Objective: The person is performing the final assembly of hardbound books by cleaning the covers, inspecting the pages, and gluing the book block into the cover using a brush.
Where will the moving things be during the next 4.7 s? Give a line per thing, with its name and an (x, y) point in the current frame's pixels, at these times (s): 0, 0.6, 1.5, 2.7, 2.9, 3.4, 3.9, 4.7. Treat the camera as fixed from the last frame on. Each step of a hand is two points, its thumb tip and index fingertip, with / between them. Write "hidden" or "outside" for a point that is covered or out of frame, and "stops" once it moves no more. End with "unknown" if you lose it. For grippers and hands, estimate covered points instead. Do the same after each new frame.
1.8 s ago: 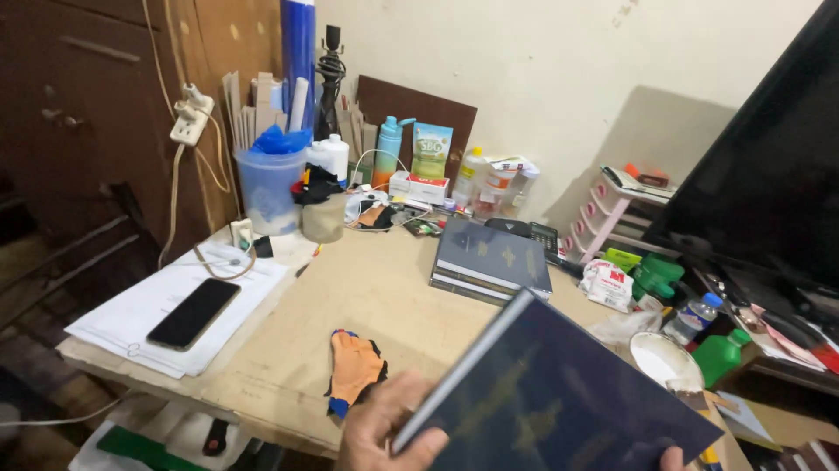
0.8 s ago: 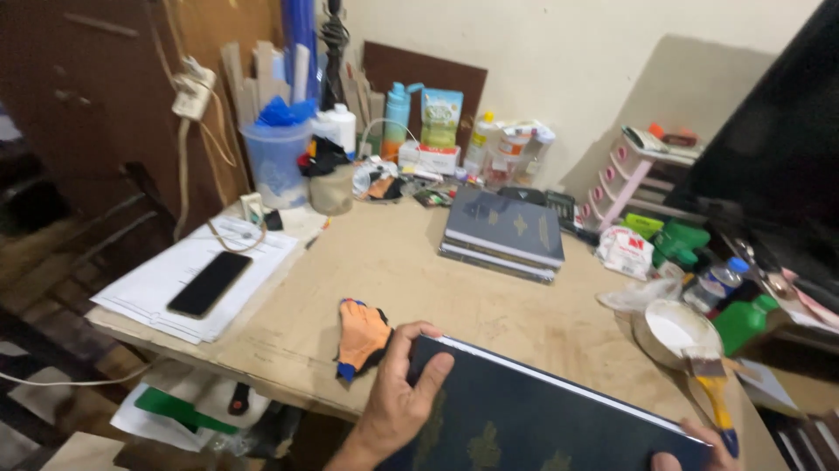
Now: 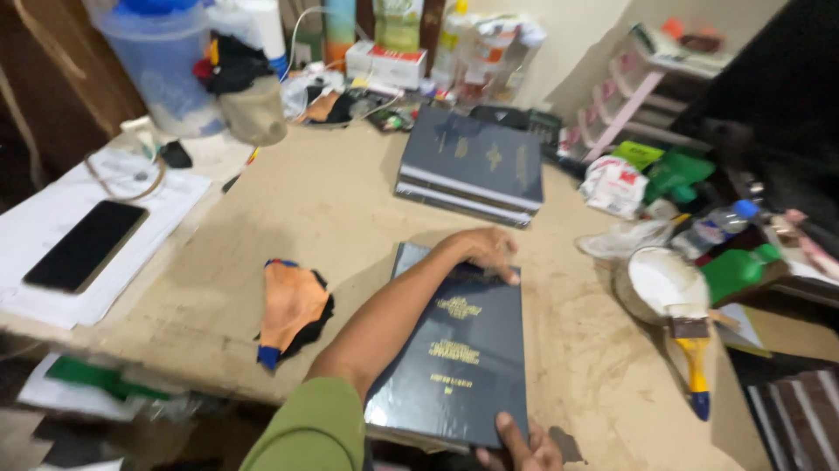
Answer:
navy hardbound book with gold lettering: (452, 347) (445, 340) (441, 344) (441, 336) (436, 339) (366, 329) (359, 328) (372, 316)
orange, black and blue cloth rag: (294, 307) (294, 307) (286, 300) (686, 437) stops
left hand: (517, 281)/(514, 249) (427, 291)/(437, 266) (276, 327)/(279, 304) (397, 439)/(402, 392) (388, 434)/(389, 390) (278, 396)/(279, 402) (350, 377)/(356, 339) (354, 391)/(367, 341)
right hand: (489, 439)/(509, 415) (490, 405)/(485, 405) (574, 391)/(569, 400) (602, 466)/(614, 445) (542, 450)/(534, 434) (541, 423)/(532, 413) (511, 396)/(504, 392) (511, 404)/(506, 397)

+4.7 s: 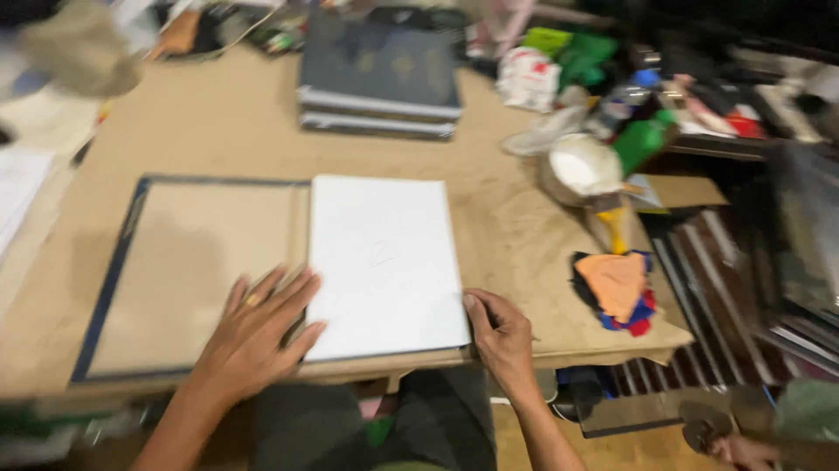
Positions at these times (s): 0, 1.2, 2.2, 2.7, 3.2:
yellow-handled brush: (612, 222) (633, 202) (635, 147) (631, 170) (640, 165)
left hand: (318, 330)/(319, 279) (282, 173)/(277, 182) (284, 190)/(281, 197) unknown
right hand: (473, 298)/(467, 294) (627, 190)/(622, 191) (623, 138)/(620, 144) (643, 164)/(625, 174) (646, 161)/(633, 168)

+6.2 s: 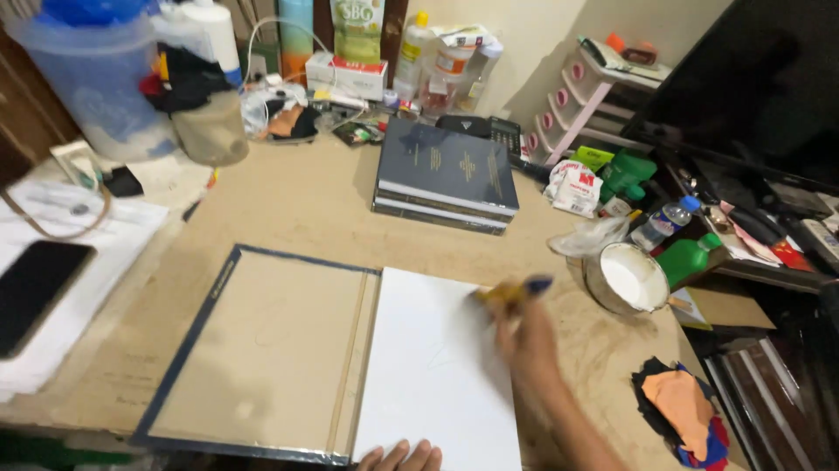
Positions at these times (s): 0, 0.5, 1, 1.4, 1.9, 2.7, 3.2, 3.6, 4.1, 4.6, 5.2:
yellow-handled brush: (506, 293) (514, 287) (434, 322) (407, 393) (423, 326) outside outside outside outside (449, 461) (476, 466)
right hand: (499, 302)/(493, 295) (511, 306)/(502, 290) (425, 338)/(421, 331) (410, 397)/(399, 386) (416, 345)/(418, 333) outside/(383, 464) outside/(412, 464) outside outside (438, 451)/(429, 453) (457, 458)/(451, 453)

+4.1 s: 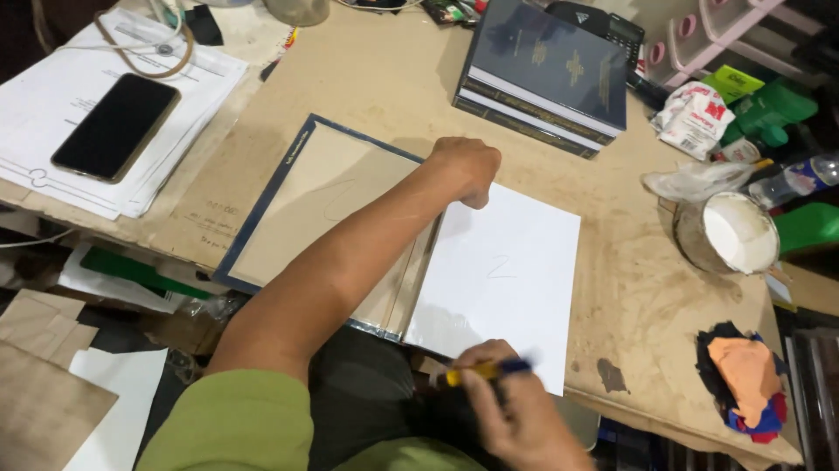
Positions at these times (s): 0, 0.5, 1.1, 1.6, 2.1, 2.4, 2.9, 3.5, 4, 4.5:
yellow-handled brush: (478, 373) (498, 354) (524, 364) (525, 286) (542, 251) (587, 394) (581, 331) (519, 276) (696, 299) (536, 324)
left hand: (458, 185)/(471, 191) (470, 189)/(475, 187) (471, 193)/(476, 191) (477, 203)/(479, 196) (480, 206)/(481, 198) (469, 205)/(479, 201) (471, 203)/(475, 201) (480, 204)/(486, 191) (476, 207)/(481, 187) (457, 384)/(452, 344)
right hand: (474, 365)/(464, 355) (489, 342)/(479, 343) (508, 353)/(500, 348) (515, 294)/(511, 294) (538, 258)/(530, 257) (577, 382)/(564, 387) (567, 332)/(557, 350) (504, 286)/(501, 286) (671, 290)/(657, 312) (524, 322)/(519, 316)

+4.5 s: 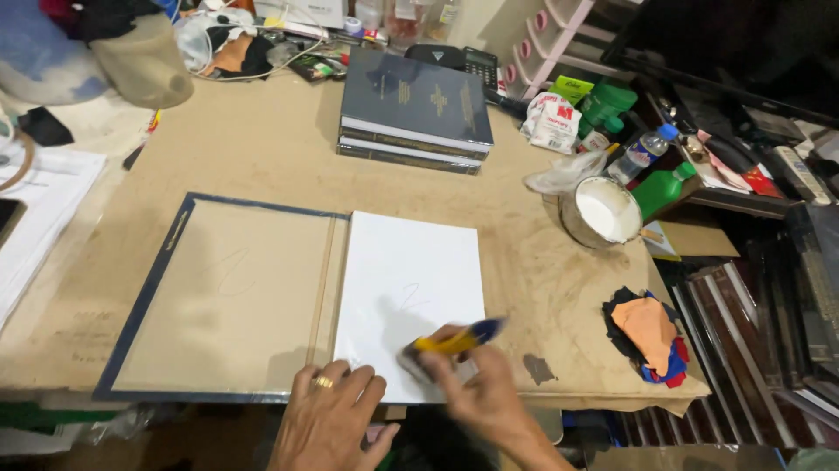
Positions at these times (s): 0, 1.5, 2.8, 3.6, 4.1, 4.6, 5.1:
yellow-handled brush: (448, 344) (398, 323) (402, 180) (490, 234) (577, 234) (711, 223) (665, 204)
left hand: (394, 426)/(381, 387) (400, 403)/(378, 388) (359, 390)/(371, 386) (396, 412)/(376, 379) (398, 416)/(377, 380) (324, 362)/(304, 334) (261, 334)/(245, 320)
right hand: (437, 346)/(433, 341) (399, 324)/(401, 329) (396, 200)/(402, 200) (473, 239)/(474, 261) (548, 238)/(551, 235) (690, 217)/(685, 221) (643, 207)/(649, 200)

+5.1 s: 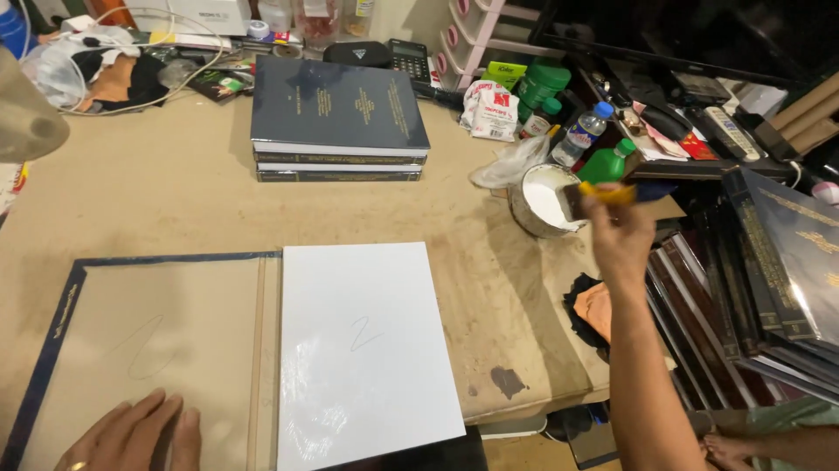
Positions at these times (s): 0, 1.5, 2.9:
yellow-handled brush: (607, 195) (560, 252) (560, 252)
left hand: (190, 415)/(168, 401) (282, 383)/(284, 373) (49, 321)/(88, 323)
right hand: (587, 200)/(592, 191) (502, 361)/(466, 380) (444, 331)/(438, 338)

